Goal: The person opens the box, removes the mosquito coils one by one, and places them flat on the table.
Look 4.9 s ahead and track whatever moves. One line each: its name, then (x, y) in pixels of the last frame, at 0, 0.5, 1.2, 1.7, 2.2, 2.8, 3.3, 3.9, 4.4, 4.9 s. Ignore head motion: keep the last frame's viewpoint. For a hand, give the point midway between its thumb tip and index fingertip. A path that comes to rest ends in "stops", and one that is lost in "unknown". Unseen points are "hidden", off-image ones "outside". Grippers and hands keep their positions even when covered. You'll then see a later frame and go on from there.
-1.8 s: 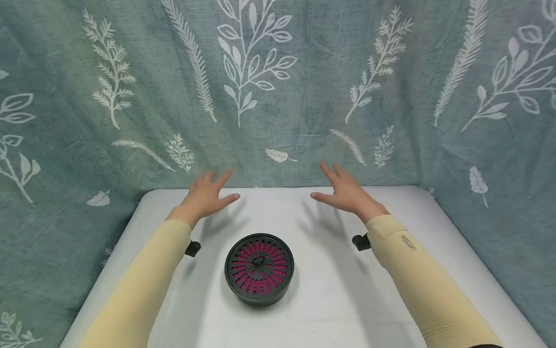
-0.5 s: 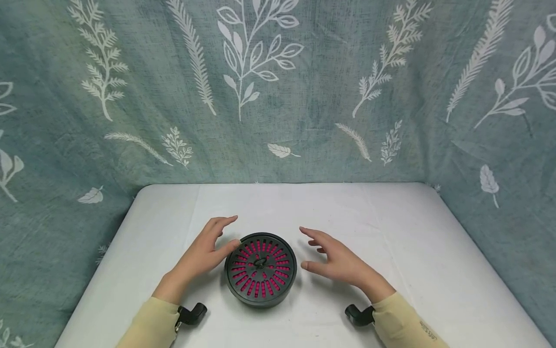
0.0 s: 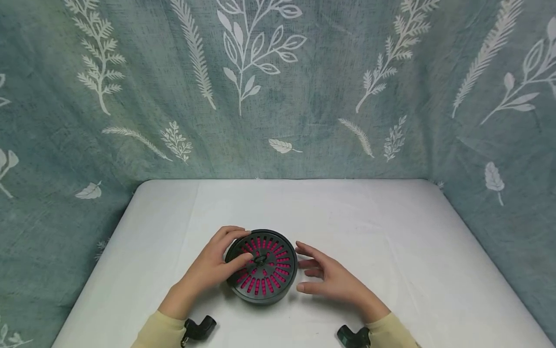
black slotted round lid: (261, 262) (261, 262) (264, 264) (261, 261) (240, 244) (199, 229) (184, 234) (181, 237) stops
left hand: (258, 242) (266, 251) (268, 257) (264, 253) (243, 236) (203, 221) (188, 224) (186, 227) (186, 224) (192, 217)
right hand: (303, 259) (296, 265) stops

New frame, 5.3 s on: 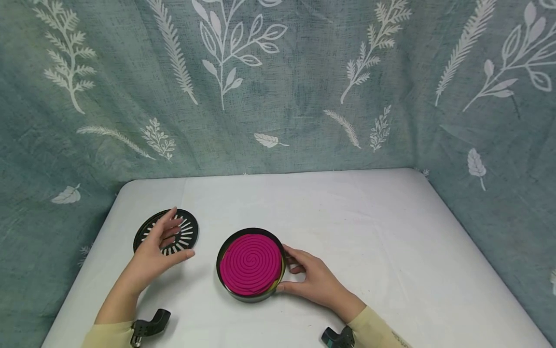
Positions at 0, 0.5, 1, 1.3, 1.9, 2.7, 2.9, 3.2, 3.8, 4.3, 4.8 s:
left hand: (195, 227) (219, 253) (228, 260) (232, 262) stops
right hand: (285, 261) (286, 261) (285, 261) (285, 262) (285, 262) (287, 244) (283, 235) (273, 238) (267, 240) (266, 241) (270, 236)

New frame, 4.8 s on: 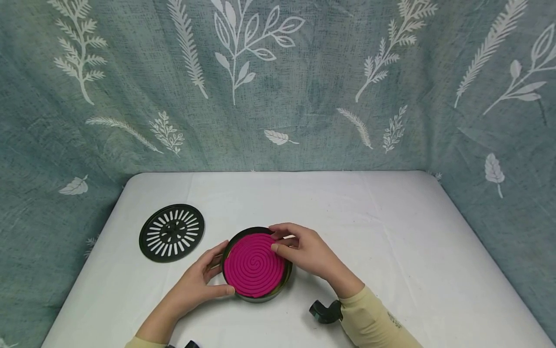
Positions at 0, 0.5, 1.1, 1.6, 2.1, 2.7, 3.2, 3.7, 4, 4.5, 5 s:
pink spiral mosquito coil: (255, 264) (254, 264) (254, 265) (254, 266) (254, 266) (261, 256) (271, 237) (284, 220) (289, 215) (296, 205) (298, 199)
right hand: (277, 236) (276, 237) (279, 238) (279, 247) (280, 248) (286, 239) (297, 225) (308, 212) (313, 208) (319, 200) (321, 194)

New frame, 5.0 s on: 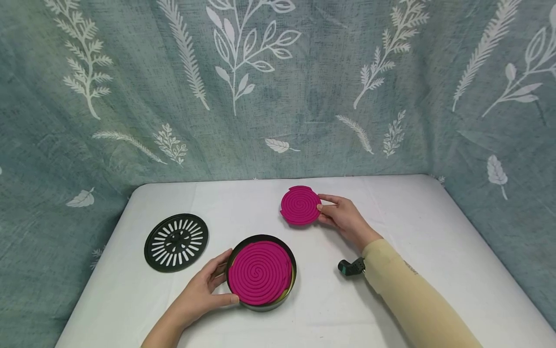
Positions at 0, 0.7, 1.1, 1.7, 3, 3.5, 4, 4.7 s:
right hand: (323, 200) (318, 197) (317, 196) (320, 196) (326, 197) (321, 201) (311, 209) (303, 218)

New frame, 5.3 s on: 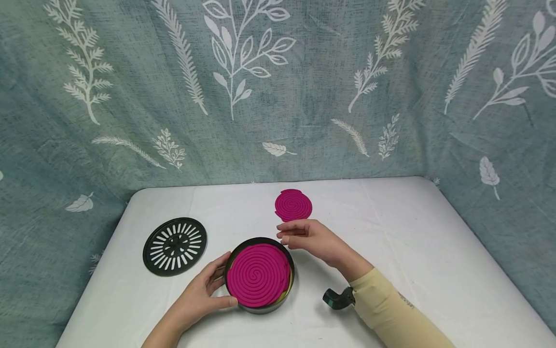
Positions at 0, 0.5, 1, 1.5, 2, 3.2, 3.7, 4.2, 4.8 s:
right hand: (287, 232) (274, 242) (269, 247) (268, 247) (269, 243) (272, 243) (274, 245) (272, 248) (275, 252)

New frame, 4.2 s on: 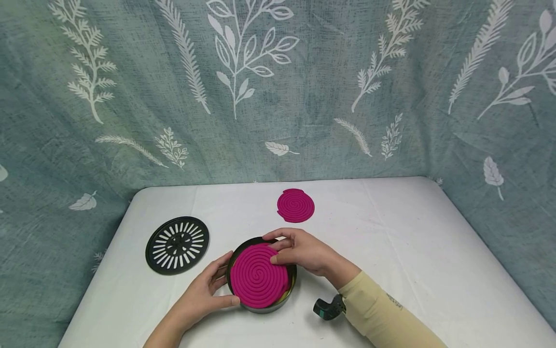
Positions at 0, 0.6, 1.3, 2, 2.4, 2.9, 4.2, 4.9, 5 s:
pink spiral mosquito coil: (260, 276) (261, 276) (262, 275) (264, 271) (267, 261) (277, 251) (307, 228) (323, 216) (325, 215)
right hand: (275, 247) (277, 252) (280, 253) (284, 247) (289, 241) (299, 233) (329, 217) (345, 207) (346, 206)

